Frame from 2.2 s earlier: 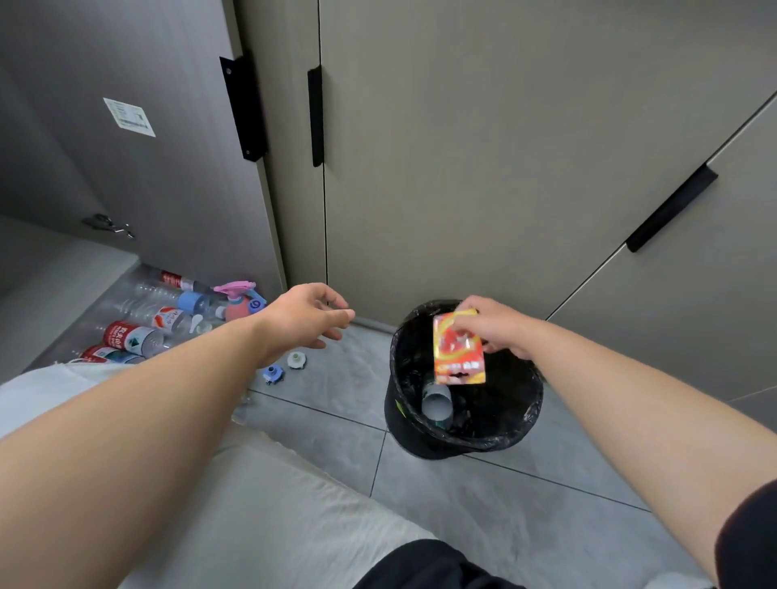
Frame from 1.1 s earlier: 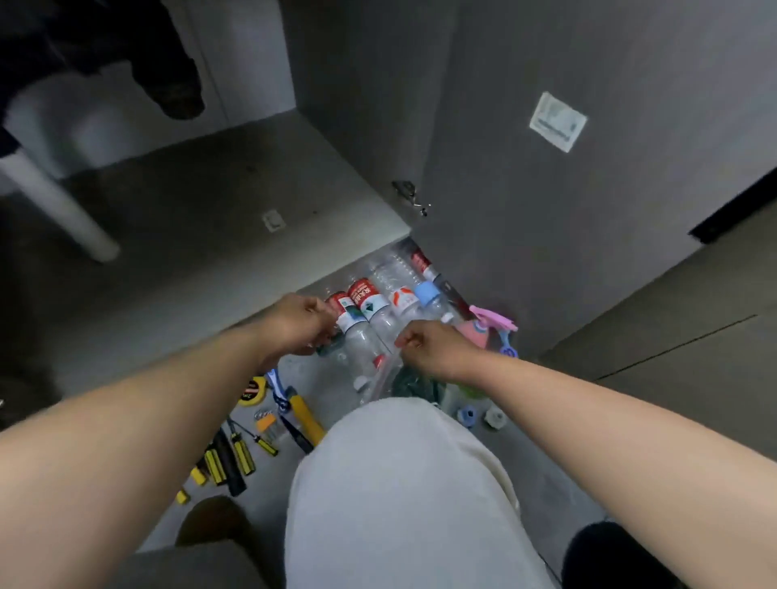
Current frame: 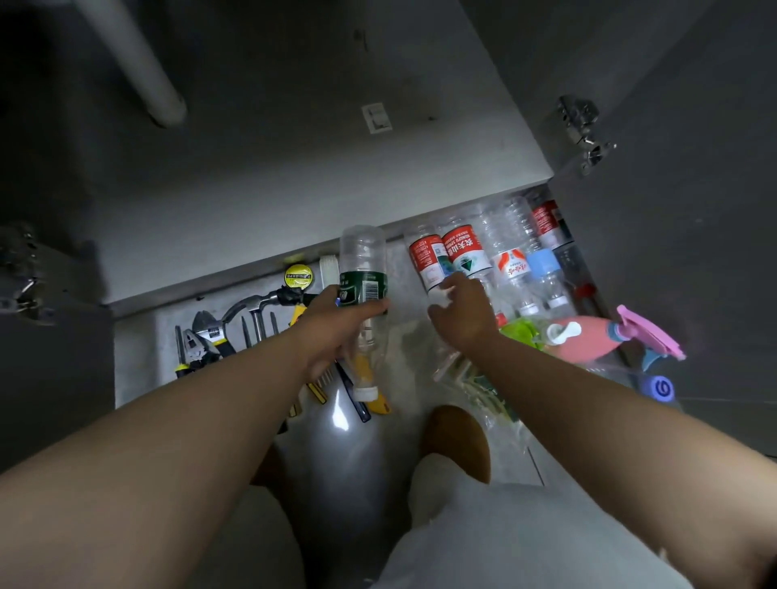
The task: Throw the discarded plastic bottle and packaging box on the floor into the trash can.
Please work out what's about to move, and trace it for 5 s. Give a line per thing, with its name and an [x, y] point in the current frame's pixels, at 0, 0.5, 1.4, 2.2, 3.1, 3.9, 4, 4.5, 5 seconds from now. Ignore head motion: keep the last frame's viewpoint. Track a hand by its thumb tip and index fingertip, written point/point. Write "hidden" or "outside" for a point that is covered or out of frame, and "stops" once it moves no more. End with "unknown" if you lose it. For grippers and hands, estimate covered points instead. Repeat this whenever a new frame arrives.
green-label plastic bottle with white cap: [363, 304] [372, 282] hidden hidden hidden hidden hidden hidden hidden
red-label plastic bottle with red cap: [432, 267] [420, 275] outside outside stops
left hand: [391, 302]/[372, 291] [394, 283]/[379, 269] unknown

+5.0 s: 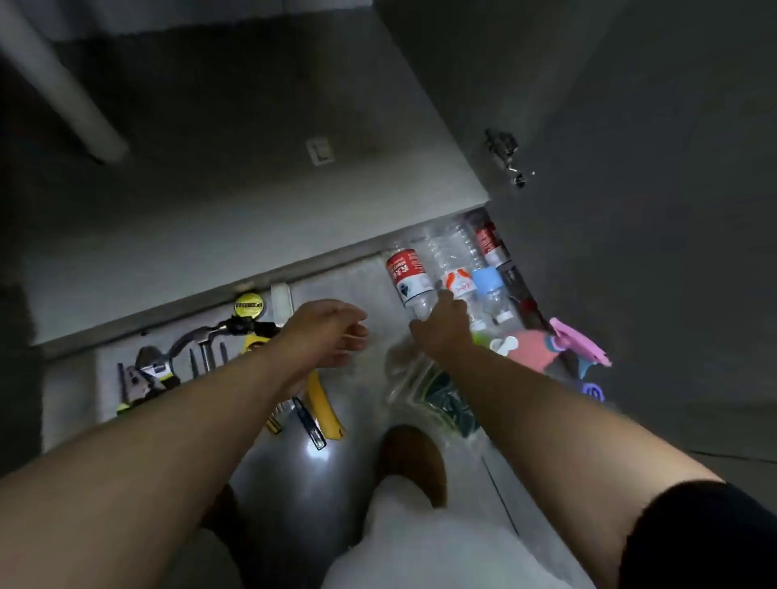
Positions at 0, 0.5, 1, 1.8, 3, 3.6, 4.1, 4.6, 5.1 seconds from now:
red-label plastic bottle with red cap: [414, 285] [370, 302] [349, 331] [364, 290] hidden outside hidden hidden outside
clear bottle with white and orange label: [455, 277] [455, 277] [449, 267] [437, 284] outside outside outside stops
left hand: [363, 315]/[369, 322] [366, 302]/[348, 302] [375, 309]/[356, 308] [401, 272]/[387, 283] outside outside outside outside outside
right hand: [410, 325]/[441, 295] [357, 317]/[379, 321] [432, 290]/[449, 272] [431, 263]/[437, 275] outside outside outside outside outside

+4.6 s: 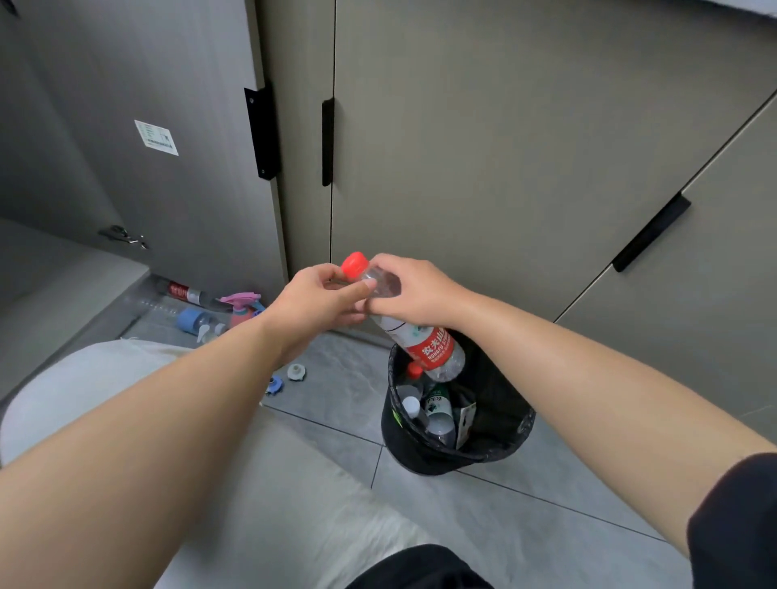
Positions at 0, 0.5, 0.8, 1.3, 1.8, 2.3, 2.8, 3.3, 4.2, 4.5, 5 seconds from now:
red-label plastic bottle with red cap: [409, 322] [476, 402] [472, 417] [473, 427] [479, 425] stops
clear bottle with blue label: [186, 318] [186, 318] [186, 318] [186, 318] [186, 318] [186, 318] [176, 316] [103, 383] [115, 395] [110, 395] [109, 388]
red-label plastic bottle with red cap: [187, 294] [187, 294] [187, 294] [187, 294] [187, 294] [187, 294] [187, 294] [187, 294] [162, 307] [159, 320] [146, 328]
left hand: [374, 285]/[364, 289] [373, 305]/[372, 310] [360, 322]/[364, 324] [355, 324]/[358, 326] [314, 303]/[312, 303] [66, 335]/[80, 336] [89, 377]/[97, 376] [83, 354]/[113, 366] [100, 364]/[115, 377] [87, 364]/[103, 377] [99, 363]/[114, 376]
right hand: [359, 304]/[365, 283] [461, 385]/[472, 369] [474, 406]/[469, 393] [492, 426]/[490, 417] [371, 284]/[373, 293] [164, 320]/[163, 318] [167, 331]/[186, 306] [93, 388]/[110, 391] [152, 340]/[167, 311] [163, 342]/[175, 307] [134, 330]/[169, 313]

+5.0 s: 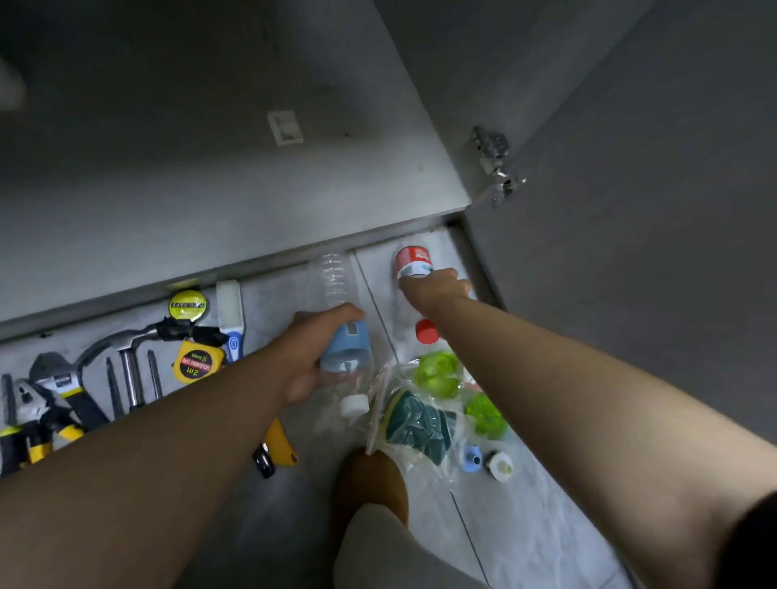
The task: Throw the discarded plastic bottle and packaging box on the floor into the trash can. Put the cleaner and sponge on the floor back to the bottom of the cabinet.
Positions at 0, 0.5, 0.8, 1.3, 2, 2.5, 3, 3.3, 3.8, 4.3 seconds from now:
clear bottle with blue label: [345, 336] [493, 326] outside outside outside outside outside outside outside outside
red-label plastic bottle with red cap: [418, 284] [606, 336] outside hidden outside outside outside outside outside hidden
left hand: [366, 315]/[358, 326] [604, 309]/[546, 329] outside unknown
right hand: [406, 278]/[446, 281] [576, 316]/[594, 310] outside unknown

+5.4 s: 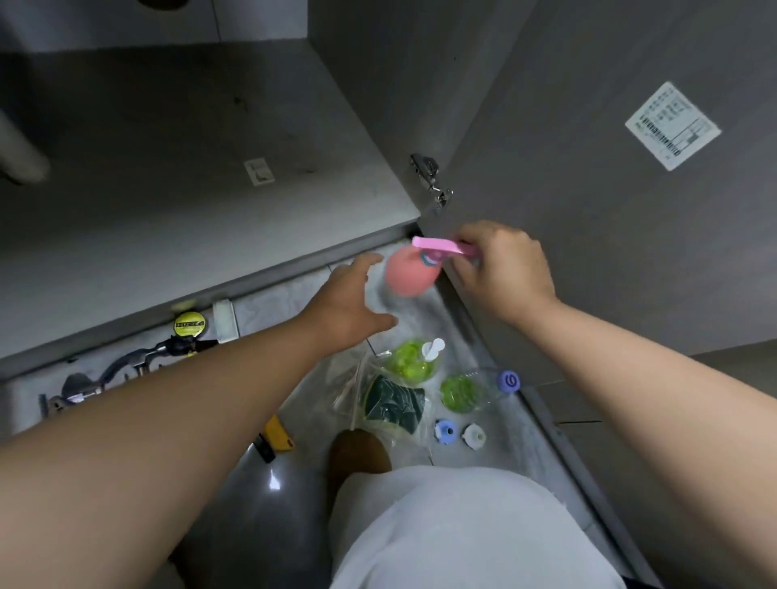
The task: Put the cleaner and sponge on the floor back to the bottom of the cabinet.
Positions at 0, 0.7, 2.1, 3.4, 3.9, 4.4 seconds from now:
pink spray bottle: [416, 268] [306, 316] [383, 290] [422, 276] stops
green soap bottle with white pump: [413, 359] [406, 349] [407, 248] stops
green cleaner bottle with purple cap: [475, 389] [475, 389] [475, 389] [471, 388] [418, 319] [366, 267]
left hand: [398, 321]/[384, 263] [331, 300]/[305, 285] [361, 307]/[346, 272] [393, 416]/[364, 350] [398, 367]/[368, 301] [371, 299]/[355, 252]
right hand: [452, 253]/[457, 248] [434, 317]/[423, 317] [372, 311]/[393, 282] [474, 402]/[491, 367] [420, 329]/[435, 297] [353, 286]/[371, 268]

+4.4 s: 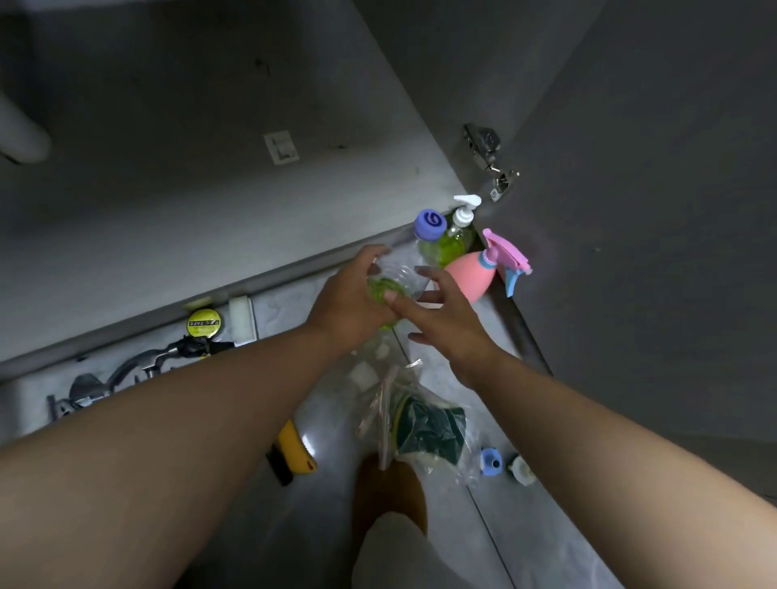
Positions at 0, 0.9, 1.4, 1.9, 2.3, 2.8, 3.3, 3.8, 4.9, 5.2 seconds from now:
green cleaner bottle with purple cap: [403, 267] [422, 249] stops
clear bag of green and yellow sponges: [427, 429] [427, 430] [421, 411] [402, 377] [392, 380] [389, 380] [409, 376] [425, 368] [500, 340] [500, 340]
left hand: [408, 308]/[391, 248] [417, 431]/[380, 376] [389, 373]/[372, 360] [401, 369]/[387, 362] [402, 374]/[390, 357] [382, 336]/[355, 326] [431, 369]/[410, 349] [439, 367]/[418, 354] [422, 366]/[413, 369] [430, 402]/[424, 403]
right hand: [387, 294]/[410, 269] [403, 350]/[413, 350] [416, 403]/[423, 393] [432, 359]/[422, 363] [408, 348]/[383, 355] [390, 358]/[380, 367] [435, 336]/[411, 350] [429, 374]/[424, 365] [531, 390]/[521, 401] [476, 472]/[494, 452]

